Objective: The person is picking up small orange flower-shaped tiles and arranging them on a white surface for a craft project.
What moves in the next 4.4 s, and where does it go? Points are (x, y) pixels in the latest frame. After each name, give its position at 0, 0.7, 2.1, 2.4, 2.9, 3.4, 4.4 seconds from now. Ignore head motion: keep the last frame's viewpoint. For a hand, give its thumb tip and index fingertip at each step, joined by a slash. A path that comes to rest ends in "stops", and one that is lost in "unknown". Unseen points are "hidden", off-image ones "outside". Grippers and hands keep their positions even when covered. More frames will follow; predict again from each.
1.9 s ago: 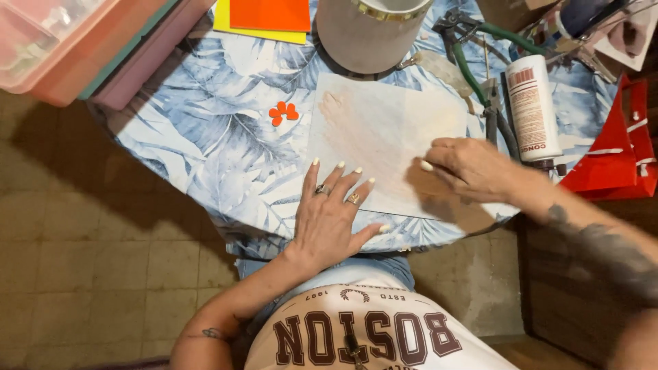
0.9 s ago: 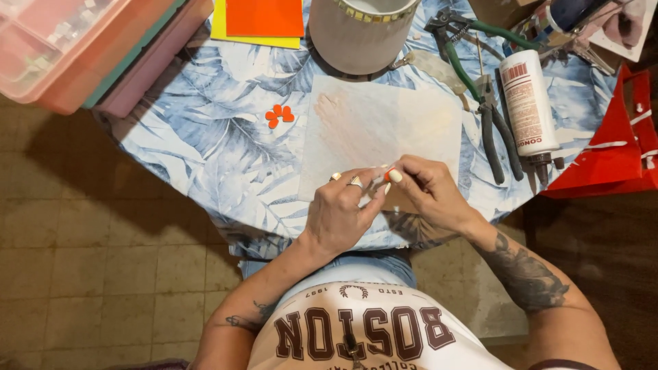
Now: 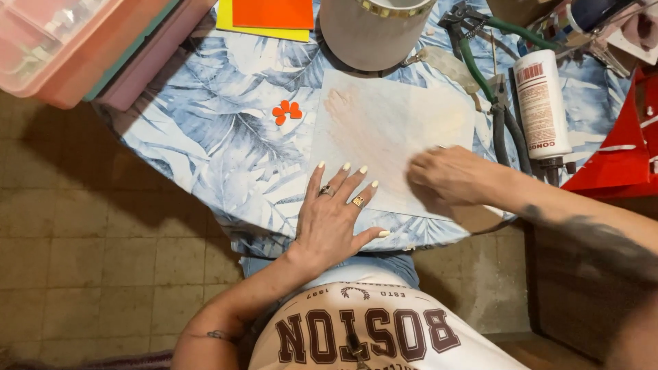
left hand: (385, 232)/(374, 188) (397, 183)/(391, 173) (387, 237)/(375, 187) (387, 237)/(375, 187) (397, 202)/(386, 164) (399, 182)/(396, 173) (386, 228)/(374, 186)
right hand: (427, 189)/(421, 184) (406, 174)/(398, 190) (385, 177)/(394, 175) (365, 142)/(372, 139) (402, 164)/(405, 180) (409, 168)/(410, 190) (367, 138)/(377, 140)

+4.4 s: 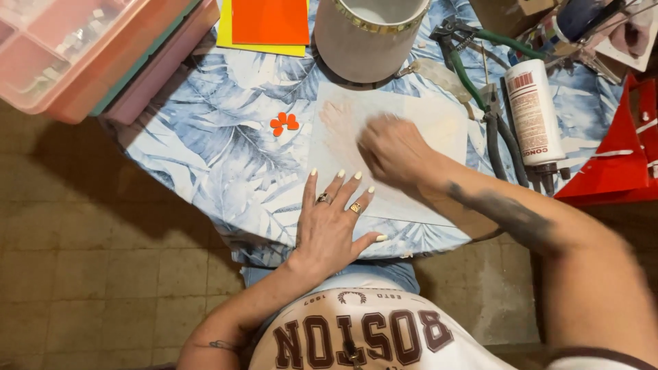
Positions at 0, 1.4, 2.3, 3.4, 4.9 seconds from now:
orange petal tile: hidden (391, 170) (400, 182) (393, 167) (386, 191)
left hand: (382, 235)/(370, 194) (385, 195)/(381, 171) (389, 206)/(380, 182) (387, 208)/(380, 162) (385, 200)/(388, 182)
right hand: (363, 147)/(373, 149) (396, 172)/(404, 199) (408, 186)/(413, 191) (396, 172)/(395, 184) (394, 186)/(392, 216)

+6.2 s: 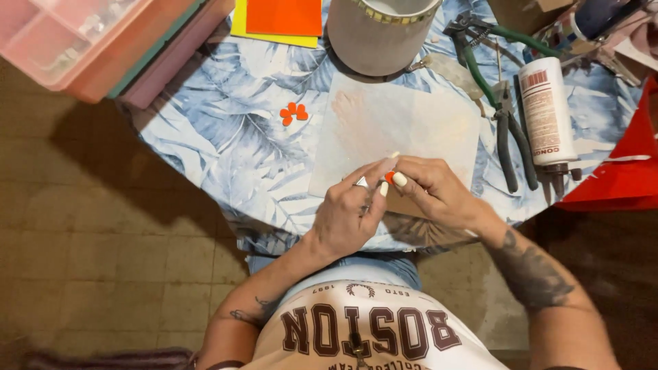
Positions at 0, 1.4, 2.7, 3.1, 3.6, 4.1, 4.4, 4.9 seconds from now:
orange petal tile: (390, 177) (379, 174) (286, 116) (284, 113) stops
left hand: (383, 191)/(396, 160) (380, 189)/(375, 167) (272, 125)/(267, 115) (273, 122)/(266, 116) (281, 128)/(275, 123) stops
right hand: (393, 176)/(401, 194) (383, 167)/(392, 183) (299, 130)/(307, 124) (296, 128)/(305, 120) stops

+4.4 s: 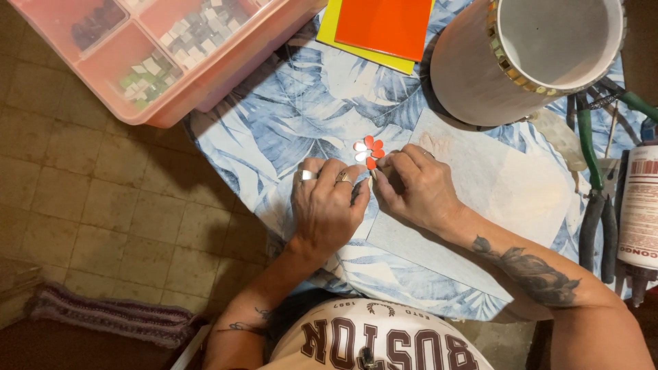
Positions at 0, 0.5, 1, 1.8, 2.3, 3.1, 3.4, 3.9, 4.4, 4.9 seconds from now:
left hand: (364, 179)/(360, 169) (364, 179)/(359, 169) (361, 178)/(358, 168) (357, 175)/(352, 167) (354, 174)/(352, 166) stops
right hand: (378, 171)/(385, 167) (376, 171)/(386, 168) (375, 170)/(384, 167) (382, 161)/(394, 152) (381, 162)/(393, 155) (388, 151)/(385, 139) (384, 148)/(380, 140) (387, 149)/(379, 140) (385, 149)/(381, 139) (383, 155)/(375, 150)

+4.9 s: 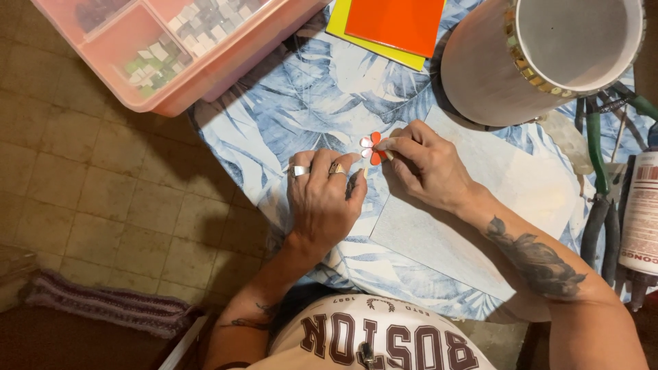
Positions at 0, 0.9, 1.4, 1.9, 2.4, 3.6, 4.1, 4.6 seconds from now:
left hand: (359, 169)/(356, 159) (358, 169)/(355, 159) (364, 174)/(355, 144) (365, 176)/(359, 146) (363, 177)/(355, 147) (368, 180)/(358, 147) (379, 175)/(366, 140) (373, 176)/(361, 142)
right hand: (391, 152)/(383, 147) (385, 153)/(382, 149) (391, 151)/(379, 145) (391, 154)/(378, 150) (396, 145)/(386, 140) (391, 151)/(383, 146) (399, 146)/(390, 139) (400, 146)/(397, 148)

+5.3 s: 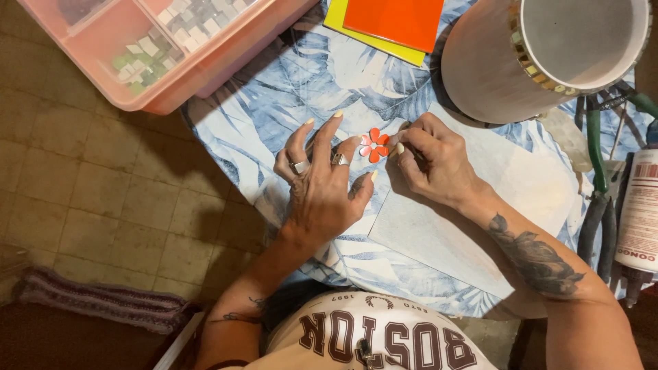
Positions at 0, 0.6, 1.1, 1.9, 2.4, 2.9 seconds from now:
left hand: (367, 174)/(356, 146) (336, 171)/(342, 152) (337, 169)/(345, 154) (338, 168)/(344, 153) (366, 194)/(423, 245) (389, 203)/(493, 194)
right hand: (400, 146)/(398, 147) (397, 162)/(388, 161) (396, 159)/(386, 156) (397, 160)/(394, 159) (413, 278)/(396, 222) (447, 257)/(452, 204)

